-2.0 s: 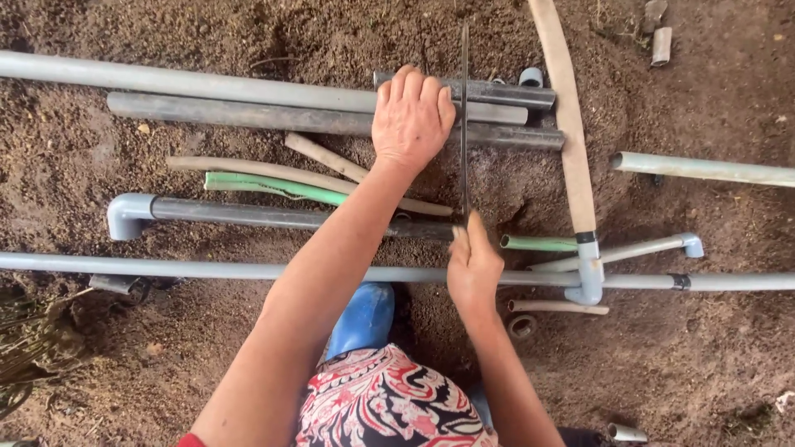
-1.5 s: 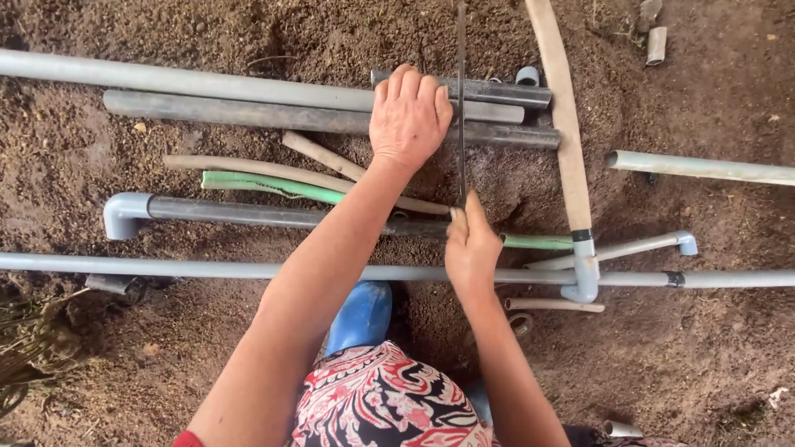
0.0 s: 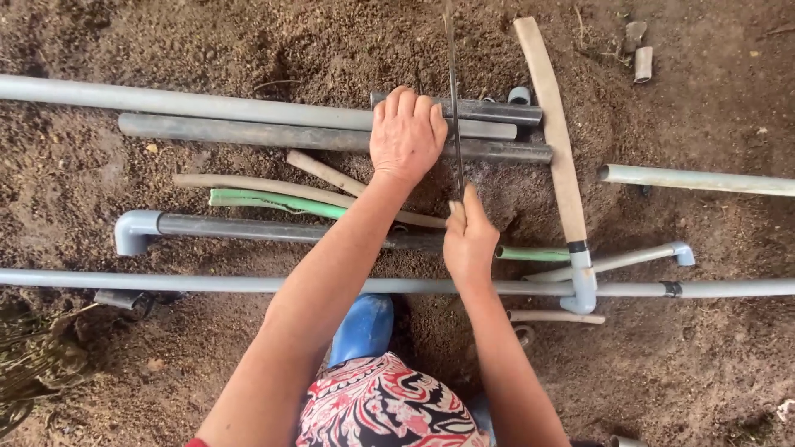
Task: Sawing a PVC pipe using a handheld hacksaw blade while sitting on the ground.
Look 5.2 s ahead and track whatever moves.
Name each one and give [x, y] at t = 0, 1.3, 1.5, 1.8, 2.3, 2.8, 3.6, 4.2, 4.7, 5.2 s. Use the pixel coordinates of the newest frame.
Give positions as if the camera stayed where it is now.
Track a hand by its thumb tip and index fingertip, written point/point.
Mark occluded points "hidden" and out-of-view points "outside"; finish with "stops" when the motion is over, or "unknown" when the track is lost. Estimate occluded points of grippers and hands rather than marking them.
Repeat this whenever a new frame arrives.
hacksaw blade: [455, 99] [451, 94] [458, 92] [459, 91] [462, 90] [459, 99] [457, 136] [457, 100] [458, 94] [456, 105]
left hand: [438, 108]/[426, 109] [428, 157]/[421, 79] [418, 138]/[418, 81] [417, 124]/[422, 74] [427, 165]/[423, 74] [451, 109]/[434, 104] [440, 106]/[430, 105] stops
right hand: [460, 205]/[470, 180] [459, 197]/[467, 169] [459, 193]/[468, 168] [462, 197]/[469, 169] [460, 202]/[469, 170] [460, 201]/[469, 176] [452, 238]/[462, 212] [462, 201]/[470, 173] [464, 199]/[476, 176] [457, 210]/[468, 185]

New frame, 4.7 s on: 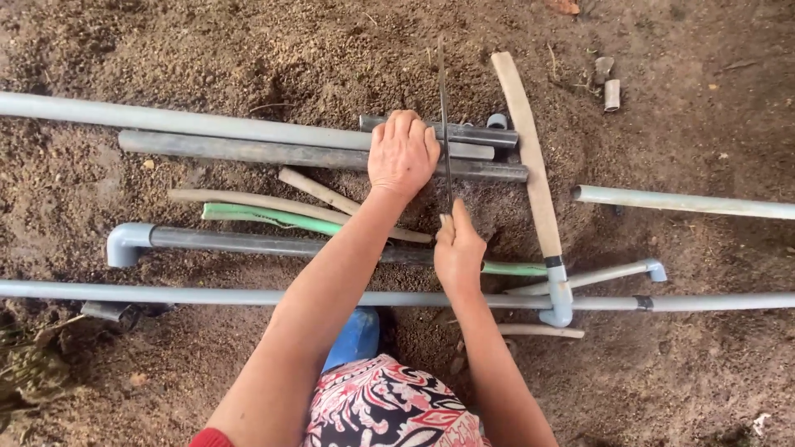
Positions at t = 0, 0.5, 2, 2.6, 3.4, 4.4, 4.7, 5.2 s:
hacksaw blade: [445, 124] [444, 134] [445, 165] [445, 128] [443, 159] [445, 174] [443, 161] [443, 151]
left hand: [432, 130]/[421, 128] [429, 132]/[419, 131] [429, 135]/[418, 131] [429, 134]/[417, 131] [427, 136]/[416, 133] [427, 131]/[417, 128] [433, 135]/[424, 132] [414, 152]/[408, 129]
right hand: [452, 220]/[463, 199] [445, 231]/[456, 207] [440, 262]/[451, 237] [442, 224]/[454, 200] [443, 257]/[454, 232] [445, 272]/[452, 244] [448, 255]/[454, 236] [452, 254]/[463, 215]

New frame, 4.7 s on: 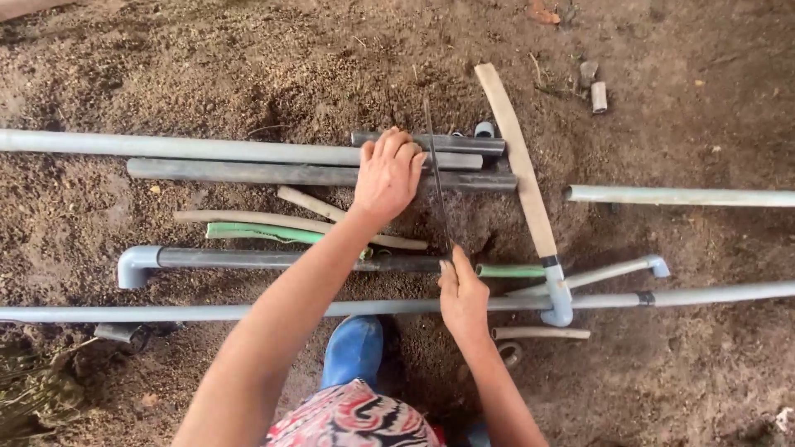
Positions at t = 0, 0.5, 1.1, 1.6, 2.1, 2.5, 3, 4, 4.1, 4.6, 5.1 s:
hacksaw blade: [437, 176] [434, 167] [419, 133] [577, 173] [669, 236] [713, 227] [794, 155] [714, 130] [675, 170] [792, 127] [747, 131]
short dark grey PVC pipe stub: [424, 161] [420, 154] [406, 147] [475, 112] [688, 88] [709, 98] [656, 102] [631, 66] [638, 63] [662, 107] [638, 94]
left hand: [423, 153]/[417, 151] [411, 170]/[404, 149] [401, 159]/[390, 143] [466, 73]/[459, 104] [739, 6]/[665, 44] outside/[690, 52] [685, 11]/[634, 59] outside/[602, 34] outside/[616, 24] [703, 11]/[654, 56] [686, 33]/[620, 54]
right hand: [448, 266]/[455, 248] [451, 265]/[458, 226] [448, 242]/[443, 202] [544, 345]/[570, 298] [599, 350]/[645, 322] [605, 359]/[660, 328] [614, 337]/[678, 292] [585, 312]/[639, 265] [578, 317]/[625, 269] [608, 306]/[671, 264] [601, 292]/[650, 250]

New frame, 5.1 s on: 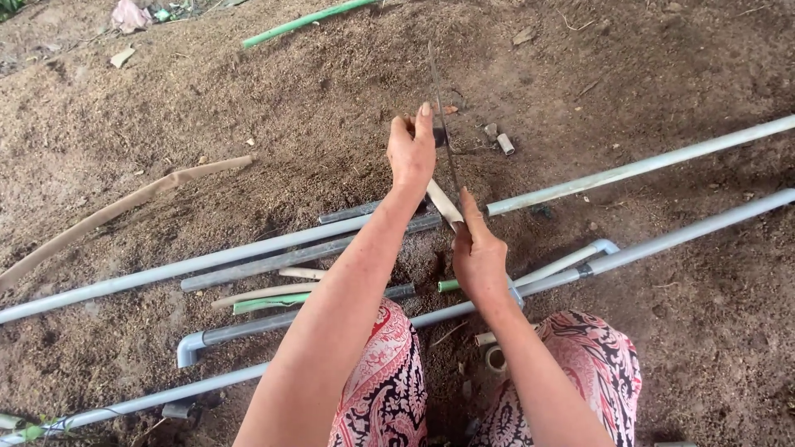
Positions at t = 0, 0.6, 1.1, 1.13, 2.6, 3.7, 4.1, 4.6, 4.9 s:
hacksaw blade: [443, 124] [416, 134] [427, 130] [424, 138] [409, 135] [436, 121] [446, 113] [443, 131] [428, 107]
short dark grey PVC pipe stub: [436, 135] [406, 124] [420, 130] [415, 128] [396, 116] [430, 139] [442, 140] [436, 130] [433, 130]
left hand: [423, 108]/[422, 126] [382, 102]/[389, 118] [402, 101]/[404, 118] [395, 101]/[397, 118] [373, 91]/[376, 111] [415, 111]/[422, 134] [426, 118]/[427, 137] [413, 105]/[422, 123] [419, 107]/[419, 124]
right hand: [457, 225]/[460, 190] [451, 234]/[447, 195] [453, 228]/[448, 192] [451, 234]/[446, 197] [449, 245]/[446, 201] [454, 223]/[455, 186] [463, 218]/[465, 179] [461, 232]/[459, 191] [456, 221]/[453, 179]

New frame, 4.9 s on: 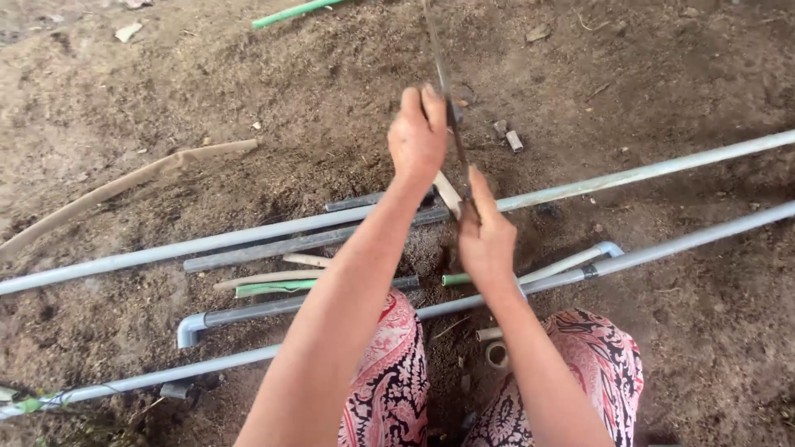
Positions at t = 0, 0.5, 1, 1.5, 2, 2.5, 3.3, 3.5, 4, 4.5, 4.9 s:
hacksaw blade: [446, 89] [453, 123] [450, 120] [444, 140] [467, 129] [522, 152] [473, 197] [475, 174] [451, 202] [421, 202] [412, 214]
short dark grey PVC pipe stub: [448, 114] [436, 105] [438, 106] [429, 111] [451, 114] [408, 114] [350, 114] [354, 111] [396, 190] [399, 193] hidden
left hand: [436, 89]/[434, 107] [412, 84]/[414, 104] [418, 81]/[425, 101] [406, 91]/[410, 109] [438, 90]/[425, 102] [391, 106]/[387, 124] [328, 105]/[346, 112] [343, 107]/[348, 114] [400, 188]/[395, 185] [394, 191]/[392, 192] [394, 199]/[389, 203]
right hand: [467, 208]/[468, 165] [472, 229]/[476, 189] [471, 227]/[466, 186] [467, 239]/[464, 200] [479, 217]/[485, 173] [523, 222]/[538, 181] [497, 266]/[501, 246] [489, 243]/[492, 228] [461, 258]/[469, 248] [434, 247]/[439, 237] [426, 260]/[429, 247]

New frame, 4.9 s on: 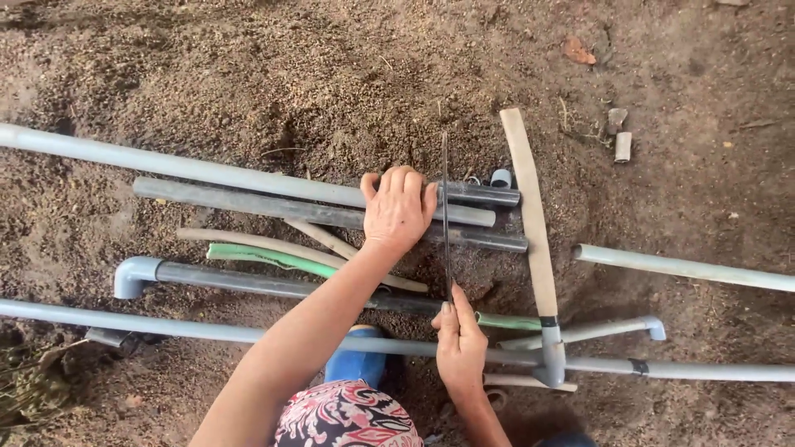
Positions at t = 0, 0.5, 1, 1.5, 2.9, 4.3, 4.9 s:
hacksaw blade: [446, 214] [445, 216] [447, 205] [448, 188] [450, 189] [452, 219] [448, 214]
right hand: [445, 313]/[453, 285] [441, 310]/[453, 276] [448, 298]/[455, 265] [450, 286]/[460, 254] [459, 284]/[466, 256] [452, 320]/[465, 287] [456, 310]/[459, 280]

